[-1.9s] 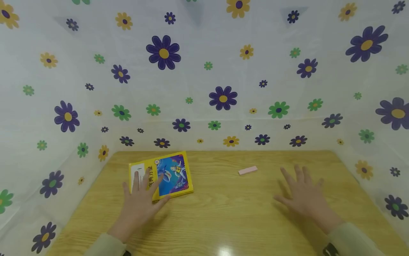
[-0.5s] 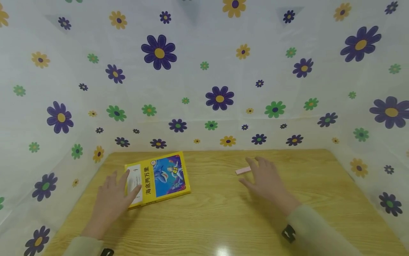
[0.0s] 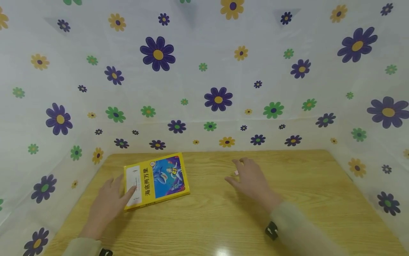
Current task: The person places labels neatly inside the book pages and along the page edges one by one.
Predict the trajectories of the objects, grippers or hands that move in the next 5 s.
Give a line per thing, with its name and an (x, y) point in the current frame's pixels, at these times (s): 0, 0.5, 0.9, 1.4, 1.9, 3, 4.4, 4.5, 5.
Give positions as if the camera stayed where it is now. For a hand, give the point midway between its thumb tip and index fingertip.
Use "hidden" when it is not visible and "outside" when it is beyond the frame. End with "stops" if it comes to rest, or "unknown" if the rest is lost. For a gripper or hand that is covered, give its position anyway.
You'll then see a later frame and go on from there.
yellow book: (157, 179) (157, 179) (157, 179) (157, 179) (157, 180) (157, 182) (160, 184) (162, 183) (171, 181)
left hand: (127, 177) (124, 181) (126, 183) (127, 186) (130, 187) (130, 191) (130, 184) (132, 184) (141, 180)
right hand: (222, 166) (211, 169) (203, 172) (193, 175) (188, 176) (181, 180) (184, 182) (186, 182) (193, 181)

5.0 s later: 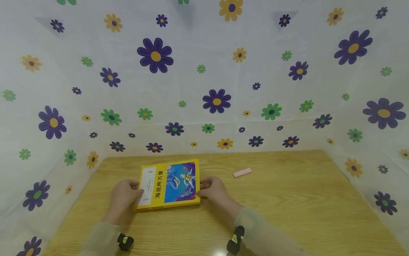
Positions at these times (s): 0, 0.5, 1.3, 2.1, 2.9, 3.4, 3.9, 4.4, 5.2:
yellow book: (169, 185) (182, 183) (195, 190) (201, 197) (200, 195) (201, 195) (200, 196) (200, 197) (204, 197)
left hand: (138, 184) (150, 180) (164, 181) (173, 181) (167, 186) (163, 188) (162, 191) (161, 193) (169, 182)
right hand: (192, 184) (202, 187) (213, 200) (217, 211) (228, 189) (228, 181) (227, 186) (226, 187) (230, 197)

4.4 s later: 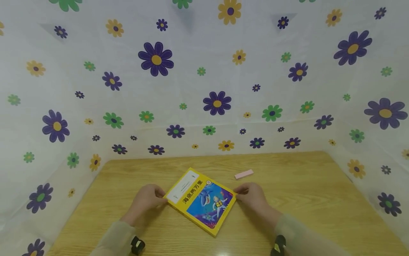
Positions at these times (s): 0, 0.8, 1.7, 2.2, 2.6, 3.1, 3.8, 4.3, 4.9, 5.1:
yellow book: (201, 199) (206, 199) (211, 201) stops
left hand: (163, 195) (170, 185) (183, 184) (189, 181) (191, 179) (192, 179) (195, 184) (199, 188) (200, 195) (202, 197)
right hand: (228, 189) (232, 199) (234, 212) (233, 219) (232, 221) (231, 223) (231, 223) (231, 222) (233, 215) (235, 210)

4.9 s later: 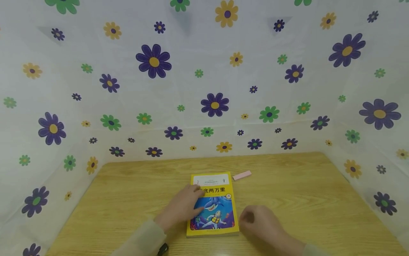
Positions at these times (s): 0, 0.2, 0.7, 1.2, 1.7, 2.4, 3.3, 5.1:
left hand: (199, 197) (200, 199) (204, 203) (207, 206) stops
right hand: (232, 217) (234, 211) (239, 194) (241, 185) (239, 178) (233, 172) (231, 173) (241, 177)

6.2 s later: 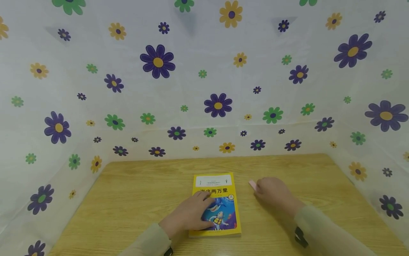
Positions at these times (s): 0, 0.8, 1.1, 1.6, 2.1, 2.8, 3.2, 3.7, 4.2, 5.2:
right hand: (248, 187) (248, 192) (246, 193) (246, 193) (247, 192) (246, 192) (245, 191) (244, 192) (243, 194) (241, 198)

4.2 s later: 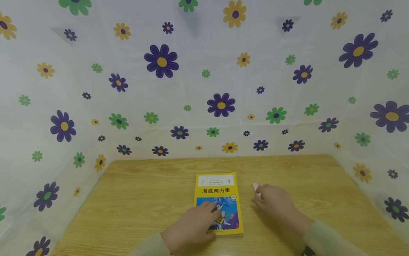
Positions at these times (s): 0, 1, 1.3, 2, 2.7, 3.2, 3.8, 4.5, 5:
left hand: (213, 220) (212, 221) (211, 222) (211, 222) (211, 221) (208, 222) (211, 213) (212, 205) (213, 202)
right hand: (245, 194) (243, 198) (242, 200) (237, 204) (234, 208) (234, 206) (231, 203) (226, 193) (221, 189)

